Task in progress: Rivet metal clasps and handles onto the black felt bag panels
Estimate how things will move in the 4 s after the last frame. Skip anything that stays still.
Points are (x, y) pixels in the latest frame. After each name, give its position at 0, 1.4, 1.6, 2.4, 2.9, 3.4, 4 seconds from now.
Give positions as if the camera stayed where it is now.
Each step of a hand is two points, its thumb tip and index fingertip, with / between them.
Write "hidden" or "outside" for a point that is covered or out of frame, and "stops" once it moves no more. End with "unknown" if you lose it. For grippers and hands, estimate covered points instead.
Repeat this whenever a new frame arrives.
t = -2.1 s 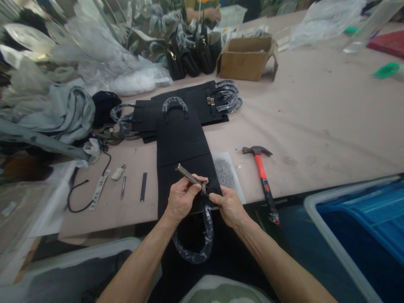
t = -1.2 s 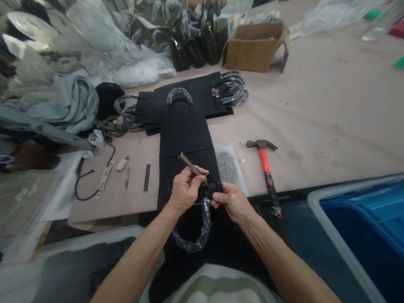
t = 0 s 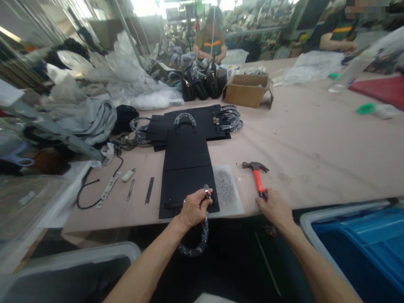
silver two-pronged punch tool: (207, 193) (212, 194) (211, 192) (171, 172) (132, 193) (127, 200) (127, 200)
left hand: (209, 199)/(213, 191) (210, 200)/(214, 198) (210, 200)/(214, 197) (177, 173)/(181, 176) (131, 199)/(128, 194) (179, 210)/(178, 202) (171, 214)/(175, 212)

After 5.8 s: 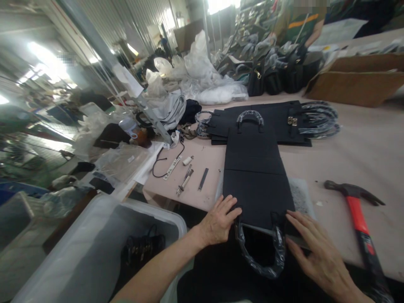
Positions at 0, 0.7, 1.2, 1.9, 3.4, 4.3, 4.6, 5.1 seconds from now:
claw hammer with red and black handle: (362, 226) (362, 226) (362, 226) (362, 226) (362, 226) (358, 230) (372, 220) outside
dark flat pronged chisel: (203, 179) (205, 178) (225, 184) (243, 199) (247, 205) (253, 209) (253, 209) (256, 206)
left hand: (230, 222)/(242, 211) (204, 186)/(202, 186) (236, 193)/(230, 185) (250, 206)/(247, 202) (254, 209)/(255, 208) (256, 214)/(258, 212) stops
right hand: (289, 236)/(288, 214) (285, 238)/(285, 216) (285, 236)/(285, 215) (286, 236)/(287, 216) (287, 236)/(287, 216) (349, 241)/(357, 238) (361, 216)/(364, 229) (365, 248)/(369, 268)

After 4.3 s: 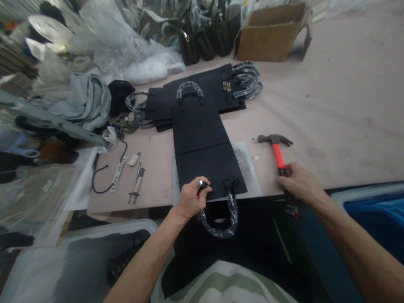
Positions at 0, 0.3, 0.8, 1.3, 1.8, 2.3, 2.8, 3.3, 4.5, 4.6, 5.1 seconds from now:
claw hammer with red and black handle: (281, 166) (284, 158) (293, 158) (278, 163) (272, 165) stops
dark flat pronged chisel: (205, 184) (205, 185) (206, 181) (207, 183) (204, 182) (202, 185) (203, 195) (200, 182) (191, 175) (191, 176) (188, 176)
left hand: (209, 188)/(210, 184) (208, 187)/(210, 185) (208, 187)/(209, 187) (209, 187)/(210, 186) (207, 188)/(210, 184) (206, 187)/(209, 185) (205, 190)/(209, 188) (206, 184)/(208, 182) (198, 175)/(197, 175) (197, 175)/(196, 174) (192, 175)/(192, 174)
right hand: (277, 176)/(281, 172) (277, 157)/(281, 167) (267, 200)/(274, 211) unknown

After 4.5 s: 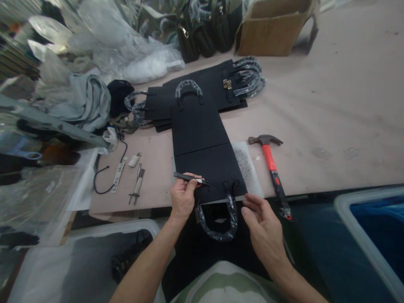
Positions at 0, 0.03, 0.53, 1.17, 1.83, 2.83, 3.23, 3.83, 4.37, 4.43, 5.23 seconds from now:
black felt bag panel with wrapped handles: (202, 148) (202, 148) (201, 147) (200, 147) (200, 147) (197, 147) (199, 147) (198, 141) (198, 145) (198, 145) (195, 151)
right hand: (242, 203)/(244, 195) (242, 204)/(245, 198) (233, 200)/(240, 204) (235, 176)/(241, 176) (236, 191)/(230, 197) (238, 192)/(235, 195) (214, 189)/(220, 189) (214, 198)/(216, 194) (216, 196)/(218, 186) (216, 196)/(218, 186) (213, 202)/(214, 201)

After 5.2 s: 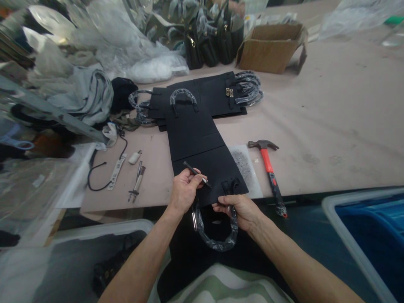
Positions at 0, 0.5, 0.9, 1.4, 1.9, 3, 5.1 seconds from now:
dark flat pronged chisel: (196, 174) (195, 177) (194, 178) (196, 179) (199, 180) (196, 176) (189, 192)
left hand: (204, 173)/(201, 173) (203, 176)/(200, 175) (202, 177)/(198, 176) (205, 180)/(203, 179) (207, 183)/(208, 181) (204, 176)/(201, 175) (197, 194)/(196, 188)
right hand: (218, 199)/(218, 198) (219, 205)/(216, 205) (219, 205)/(216, 207) (219, 204)/(217, 206) (218, 202)/(216, 203) unknown

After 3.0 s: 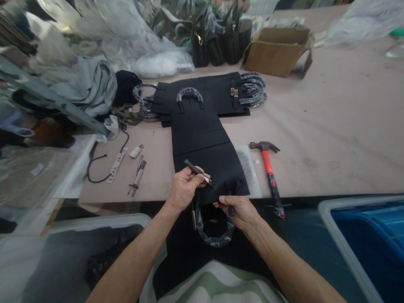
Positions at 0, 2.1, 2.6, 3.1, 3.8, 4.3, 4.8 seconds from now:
dark flat pronged chisel: (198, 173) (191, 189) (187, 177) (189, 176) (188, 174) (195, 174) (186, 168)
left hand: (207, 174)/(203, 172) (199, 190)/(198, 185) (194, 178)/(190, 175) (194, 176)/(192, 172) (195, 176)/(194, 173) (204, 176)/(203, 174) (193, 166)/(189, 166)

